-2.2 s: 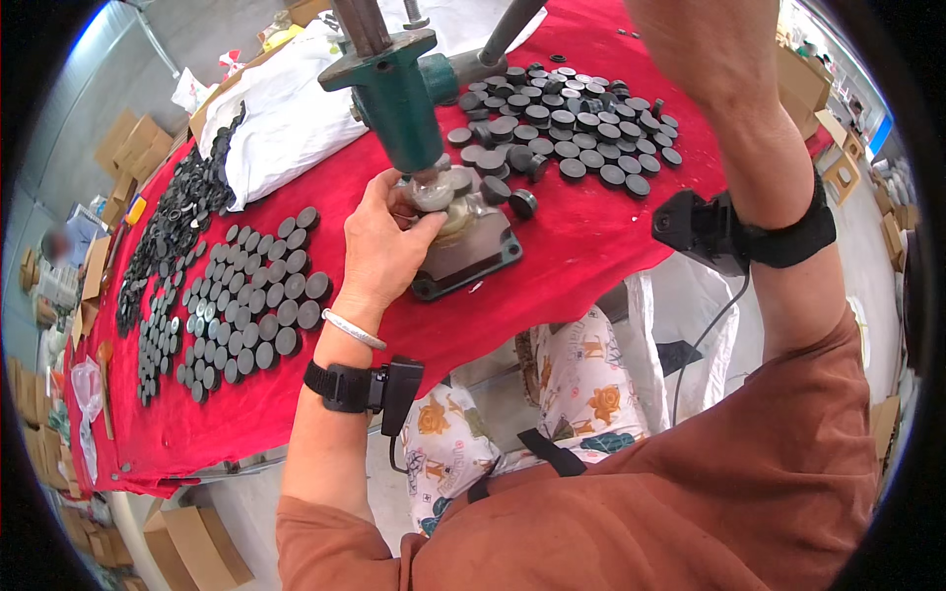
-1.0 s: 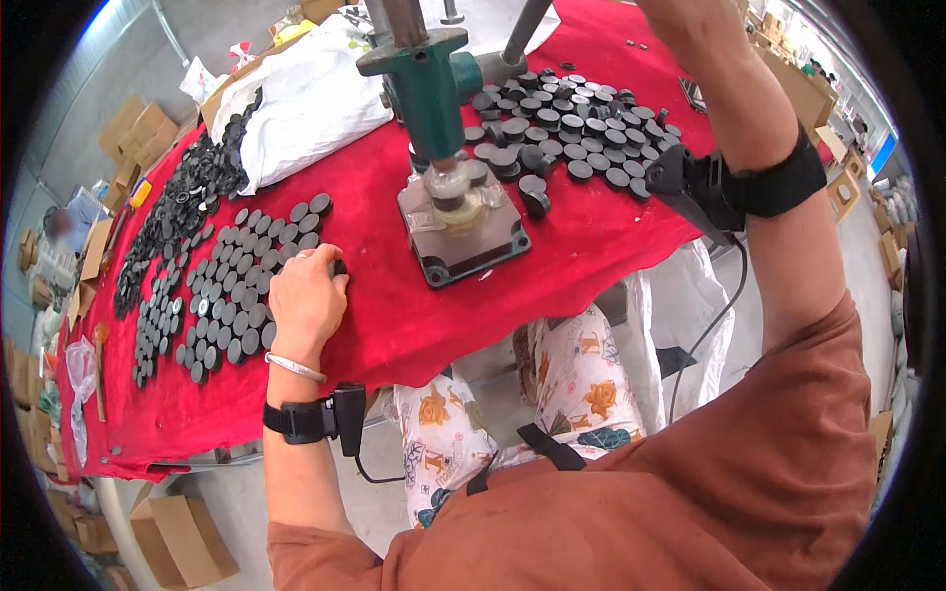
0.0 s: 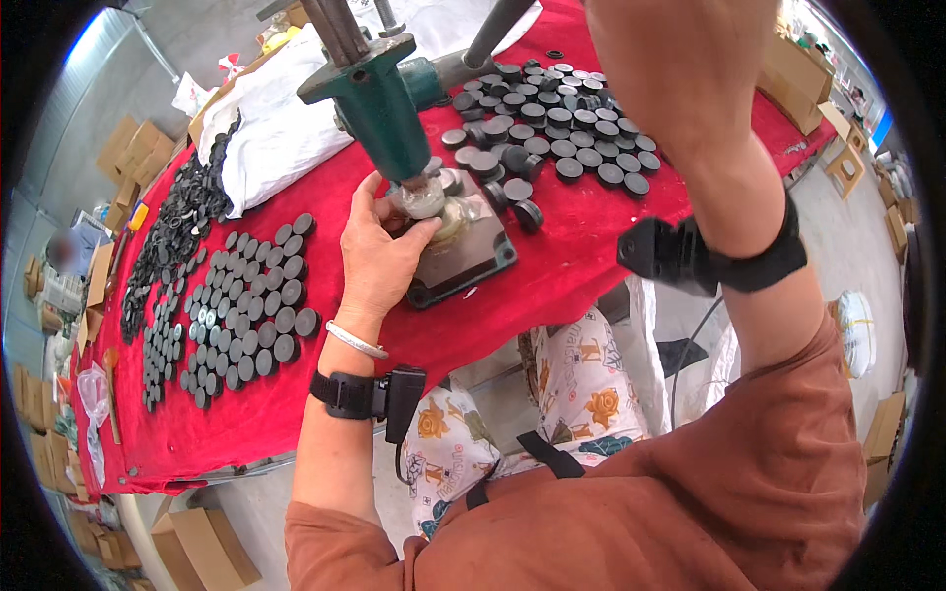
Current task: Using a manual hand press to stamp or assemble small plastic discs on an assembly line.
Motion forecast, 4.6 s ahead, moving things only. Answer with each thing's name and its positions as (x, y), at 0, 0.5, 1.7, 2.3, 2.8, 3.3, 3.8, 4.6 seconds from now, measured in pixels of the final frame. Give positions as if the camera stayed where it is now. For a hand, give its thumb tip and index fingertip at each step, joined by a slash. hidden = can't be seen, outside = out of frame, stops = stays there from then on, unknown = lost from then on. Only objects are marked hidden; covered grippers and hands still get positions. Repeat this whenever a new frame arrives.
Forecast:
metal press lever with red knob: (503, 22) (537, 134) (487, 18) (555, 122) (532, 98) (525, 19) (530, 22) (543, 137)
dark plastic disc: (306, 321) hidden (413, 223) (422, 224) (434, 205) (434, 205) (434, 205) hidden
dark plastic disc: hidden hidden hidden hidden (285, 294) (319, 271) (413, 219) (417, 220)
left hand: (433, 223)/(385, 175) (339, 284)/(314, 269) (433, 222)/(399, 183) (434, 225)/(373, 180) (313, 299)/(293, 289) (336, 275)/(315, 252) (437, 223)/(397, 176) (362, 249)/(337, 226)
right hand: outside (581, 266)/(645, 244) outside (620, 214)/(643, 195) (621, 136)/(651, 84) outside outside (571, 267)/(621, 243)

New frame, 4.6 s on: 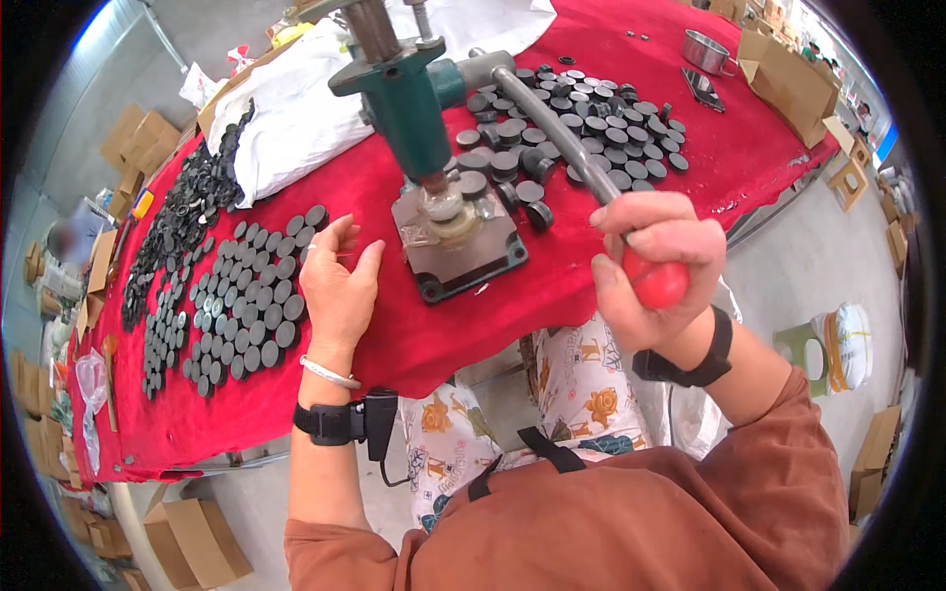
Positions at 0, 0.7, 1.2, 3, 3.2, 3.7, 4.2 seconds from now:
metal press lever with red knob: (565, 143) (489, 31) (536, 29) outside outside (557, 128) outside
dark plastic disc: hidden (331, 254) (420, 220) hidden hidden hidden hidden
dark plastic disc: hidden hidden (314, 233) (432, 221) (428, 225) (439, 226) (448, 220)
left hand: (375, 244)/(351, 219) (342, 255)/(325, 244) (452, 222)/(407, 173) (451, 225)/(408, 178) (455, 227)/(409, 178) (444, 236)/(378, 181) (381, 235)/(364, 220)
right hand: (585, 266)/(634, 245) outside outside outside (594, 12)/outside (574, 278)/(625, 257) outside

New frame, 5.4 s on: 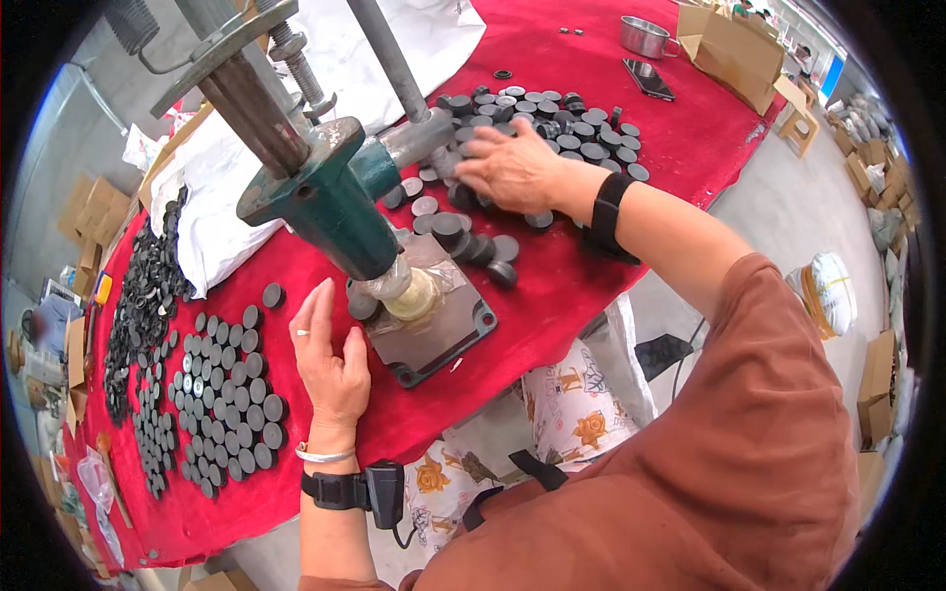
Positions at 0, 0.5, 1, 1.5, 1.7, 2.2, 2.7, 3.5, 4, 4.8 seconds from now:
dark plastic disc: (362, 306) (348, 312) (410, 357) (532, 156) hidden hidden hidden hidden hidden hidden
bunch of dark plastic discs: hidden hidden hidden (213, 431) (213, 431) (259, 403) (265, 402) (332, 373) stops
dark plastic disc: hidden hidden hidden hidden hidden hidden hidden (217, 407) (219, 373) (254, 394)
left hand: (349, 325)/(327, 284) (356, 320)/(342, 297) (425, 367)/(390, 337) (375, 344)/(360, 327) (295, 373)/(242, 345) (289, 391)/(251, 356) (297, 390)/(258, 353) (364, 347)/(314, 309) (229, 367)/(224, 360) (282, 429)/(221, 394)
right hand: (473, 185)/(461, 169) (468, 236)/(451, 206) (443, 358)/(439, 340) (522, 155)/(532, 155) (539, 151)/(550, 135) (545, 259)/(547, 252) (551, 258)/(552, 253) (553, 248)/(556, 245) stops

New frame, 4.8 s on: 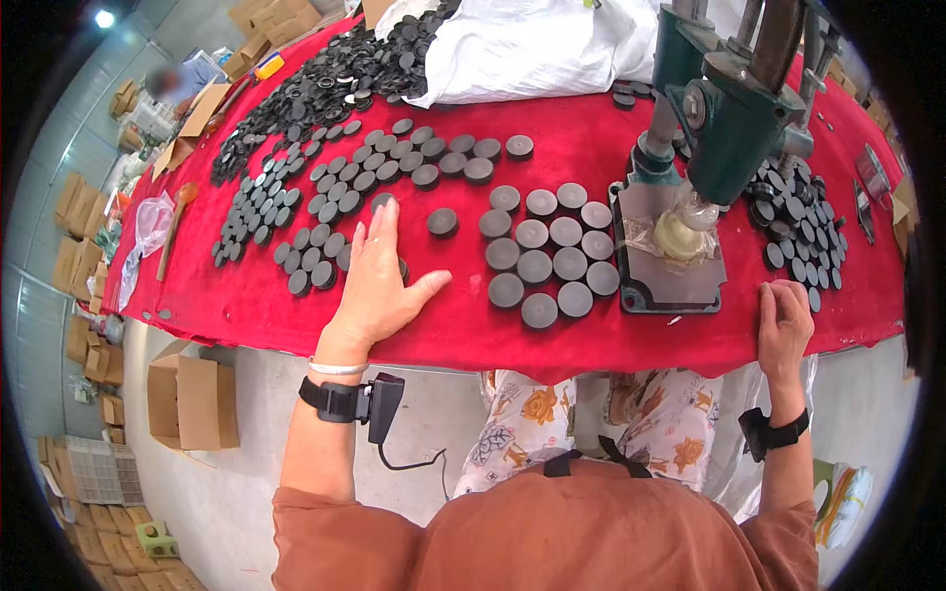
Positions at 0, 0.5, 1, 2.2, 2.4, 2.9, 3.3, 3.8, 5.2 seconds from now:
dark plastic disc: (442, 222) (442, 222) (442, 222) (442, 222) (442, 222) (472, 226) (470, 228) (470, 228) hidden
dark plastic disc: (401, 270) (393, 270) (455, 255) (447, 253) (453, 253) (453, 253) (453, 253) (453, 253) hidden
dark plastic disc: (383, 204) (383, 204) (382, 206) (410, 231) (410, 231) (410, 231) (410, 231) (410, 231) hidden
dark plastic disc: hidden hidden hidden hidden hidden hidden (356, 276) (419, 262) (435, 284)
left hand: (434, 274)/(394, 201) (403, 290)/(385, 252) (382, 209)/(374, 183) (426, 252)/(423, 247) (405, 246)/(399, 232) (456, 223)/(448, 184) (335, 182)/(335, 171) (413, 272)/(407, 251) (396, 135)/(394, 117)

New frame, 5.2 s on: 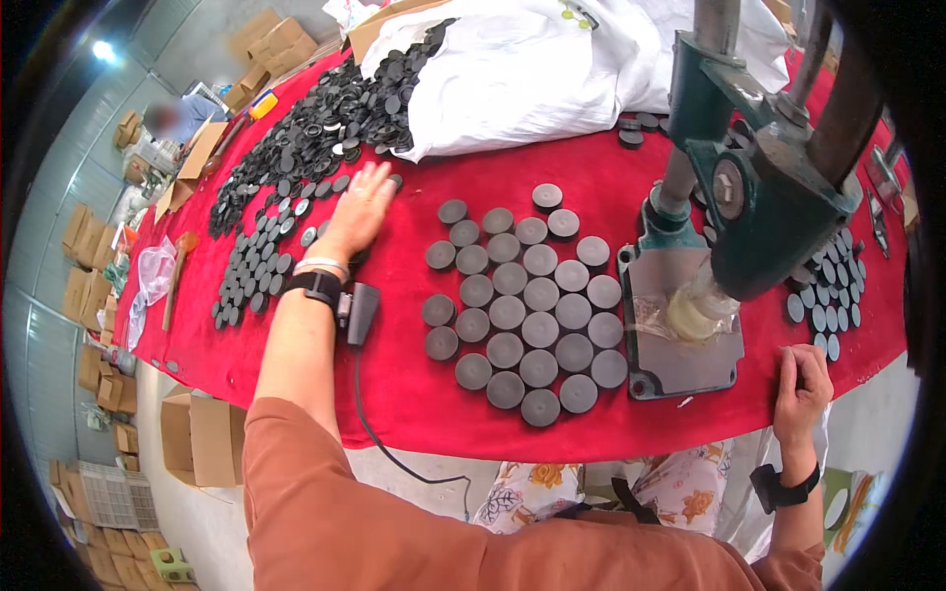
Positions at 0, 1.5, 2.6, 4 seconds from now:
left hand: (388, 188)/(386, 166) (287, 287)/(286, 259) (427, 229)/(416, 195) (544, 432)/(547, 402)
right hand: (788, 356)/(787, 356) (794, 337)/(793, 342) (784, 346)/(786, 349) (886, 228)/(876, 214)

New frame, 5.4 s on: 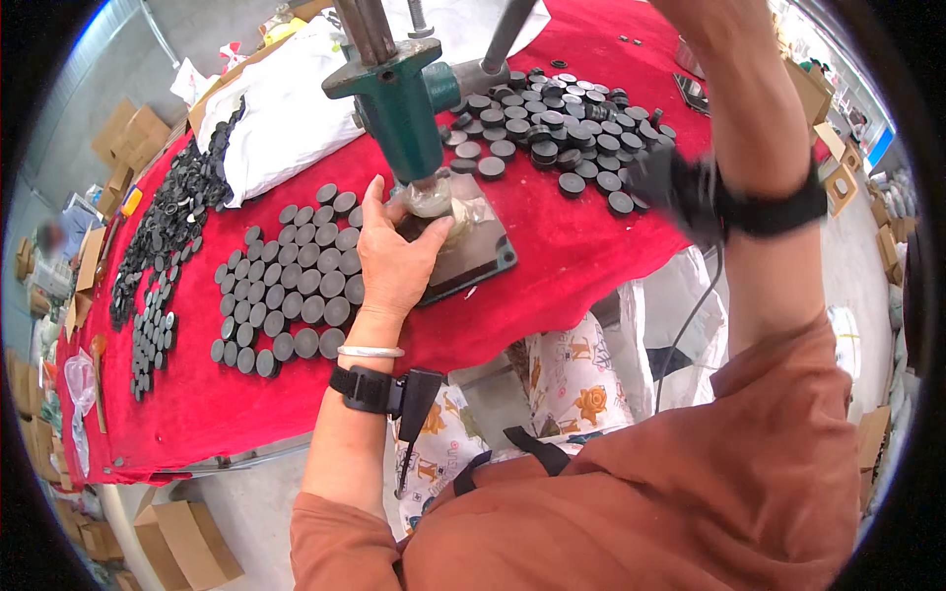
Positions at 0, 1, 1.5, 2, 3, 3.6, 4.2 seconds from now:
metal press lever with red knob: hidden (476, 35) (486, 25) (532, 36) (502, 48) (523, 33) (556, 150)
dark plastic disc: (415, 225) (432, 214) (432, 214) (432, 214) hidden hidden hidden
dark plastic disc: hidden (387, 289) (403, 243) (413, 223) (434, 212) (434, 212) hidden
dark plastic disc: hidden hidden hidden hidden (377, 264) (409, 222) (432, 220)
left hand: (442, 221)/(386, 181) (391, 311)/(382, 282) (409, 257)/(379, 218) (440, 221)/(403, 179) (383, 274)/(367, 248) (432, 224)/(394, 178) (386, 260)/(363, 227)

